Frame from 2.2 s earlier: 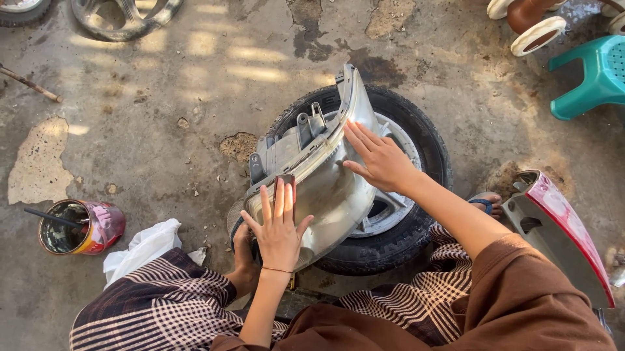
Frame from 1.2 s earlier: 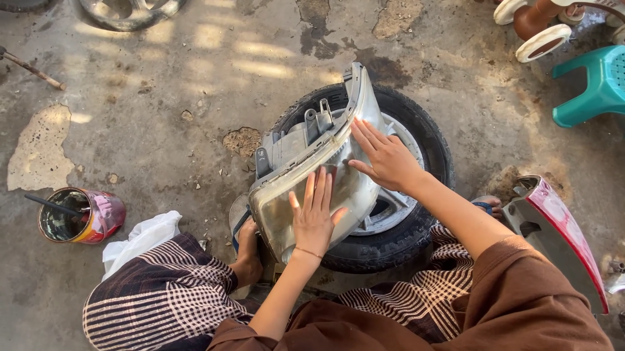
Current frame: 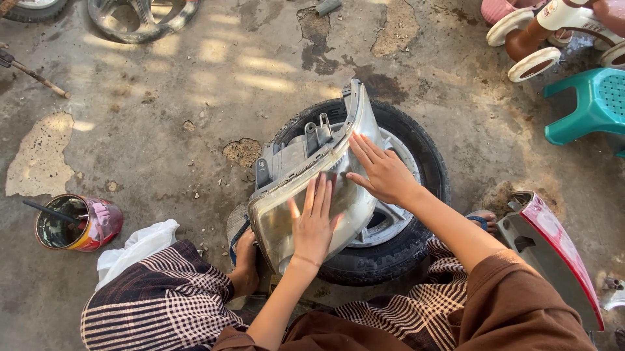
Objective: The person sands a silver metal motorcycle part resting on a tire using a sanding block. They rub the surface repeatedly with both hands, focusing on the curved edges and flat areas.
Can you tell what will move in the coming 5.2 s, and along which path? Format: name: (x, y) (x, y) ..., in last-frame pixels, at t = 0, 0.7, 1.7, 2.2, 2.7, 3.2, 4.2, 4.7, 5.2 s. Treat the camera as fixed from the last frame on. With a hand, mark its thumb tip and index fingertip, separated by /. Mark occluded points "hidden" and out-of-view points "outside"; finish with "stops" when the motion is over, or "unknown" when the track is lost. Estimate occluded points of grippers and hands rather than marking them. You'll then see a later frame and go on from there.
small dark sanding block: (323, 187) (319, 191) (323, 173) (311, 195) (315, 185) (335, 154) (313, 189) (337, 159) (301, 191)
left hand: (343, 215)/(330, 182) (341, 217)/(327, 185) (346, 200)/(329, 167) (331, 223)/(316, 192) (338, 213)/(323, 177) (362, 186)/(342, 147) (340, 220)/(320, 183) (363, 195)/(343, 154) (332, 220)/(306, 187)

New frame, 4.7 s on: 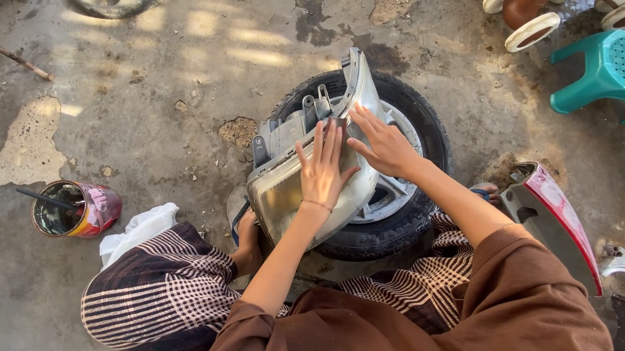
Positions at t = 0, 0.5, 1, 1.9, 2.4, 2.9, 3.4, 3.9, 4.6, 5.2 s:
small dark sanding block: (334, 134) (298, 168) (320, 152) (297, 172) (335, 134) (304, 156) (323, 154) (303, 157) (281, 177) (335, 138)
left hand: (362, 170)/(341, 128) (330, 196)/(303, 163) (346, 182)/(327, 143) (326, 201)/(302, 168) (360, 169)/(342, 128) (340, 188)/(309, 151) (349, 186)/(328, 147) (346, 189)/(308, 151) (317, 203)/(285, 172) (357, 177)/(340, 133)

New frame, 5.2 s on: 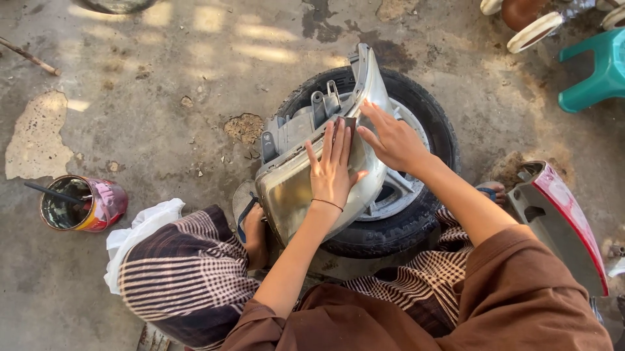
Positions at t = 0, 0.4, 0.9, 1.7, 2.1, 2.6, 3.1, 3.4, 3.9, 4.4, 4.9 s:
small dark sanding block: (344, 134) (310, 169) (349, 127) (304, 156) (317, 150) (341, 142) (313, 171) (340, 136) (308, 161) (305, 177) (336, 134)
left hand: (365, 173)/(349, 128) (337, 200)/(314, 164) (375, 171)/(354, 122) (346, 186)/(308, 150) (350, 183)/(323, 140) (368, 179)/(344, 135) (345, 201)/(317, 167) (369, 171)/(345, 130) (344, 189)/(312, 155) (338, 205)/(309, 172) (362, 172)/(341, 128)

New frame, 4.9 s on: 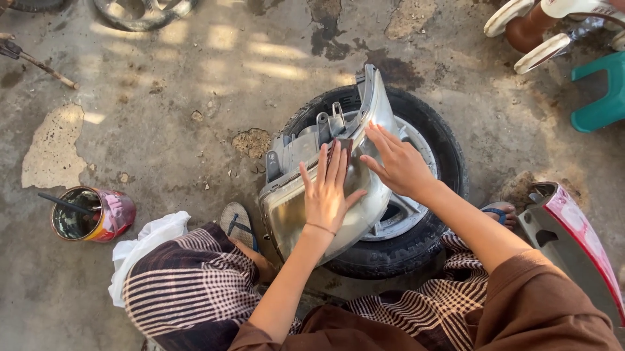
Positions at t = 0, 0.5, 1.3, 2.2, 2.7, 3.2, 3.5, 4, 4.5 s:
small dark sanding block: (340, 155) (312, 190) (326, 171) (338, 151) (323, 180) (326, 190) (343, 158) (323, 182) (320, 178)
left hand: (366, 193)/(345, 150) (345, 221)/(317, 184) (359, 204)/(332, 164) (369, 188)/(342, 146) (356, 214)/(330, 175) (352, 226)/(331, 188) (368, 193)/(346, 154) (353, 215)/(329, 177) (353, 211)/(326, 171)

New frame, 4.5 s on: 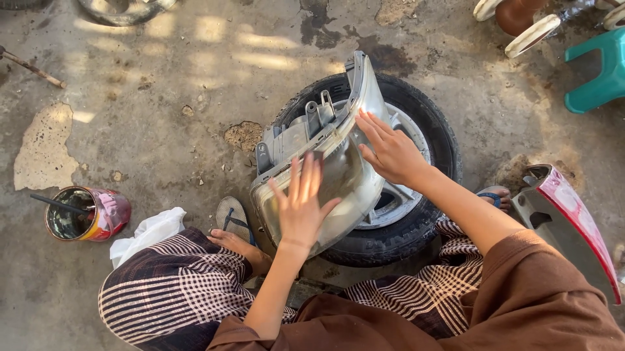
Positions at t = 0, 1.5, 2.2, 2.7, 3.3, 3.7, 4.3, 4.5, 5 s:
small dark sanding block: (311, 168) (314, 178) (327, 159) (333, 137) (334, 164) (314, 189) (330, 153) (298, 184) (333, 140)
left hand: (345, 200)/(317, 161) (343, 210)/(317, 176) (354, 194)/(329, 154) (362, 172)/(338, 131) (361, 198)/(337, 159) (341, 218)/(321, 181) (357, 189)/(333, 147) (329, 213)/(302, 179) (361, 179)/(337, 136)

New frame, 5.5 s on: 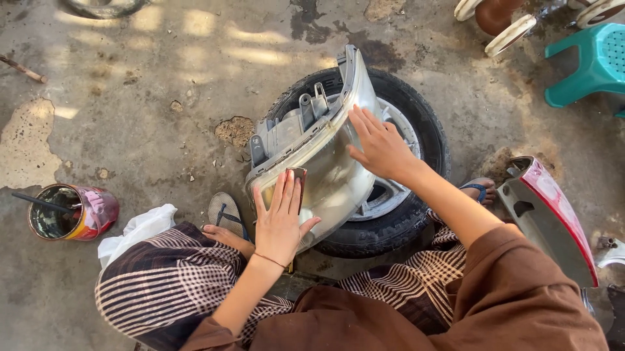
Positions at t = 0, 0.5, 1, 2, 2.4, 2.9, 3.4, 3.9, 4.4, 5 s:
small dark sanding block: (294, 185) (305, 175) (309, 162) (357, 120) (340, 139) (305, 164) (296, 164) (325, 141) (339, 128) (327, 142)
left hand: (321, 218)/(299, 179) (306, 209)/(307, 169) (293, 200)/(305, 173) (287, 197)/(287, 161) (282, 195)/(280, 160) (279, 193)/(275, 157) (279, 182)/(269, 148) (272, 186)/(281, 150) stops
right hand: (349, 149)/(349, 113) (309, 199)/(317, 165) (292, 185)/(307, 155) (329, 126)/(354, 109) (306, 154)/(337, 126) (270, 192)/(294, 157) (261, 197)/(287, 159) (290, 168)/(317, 131) (307, 145)/(335, 114) (291, 162)/(323, 130)

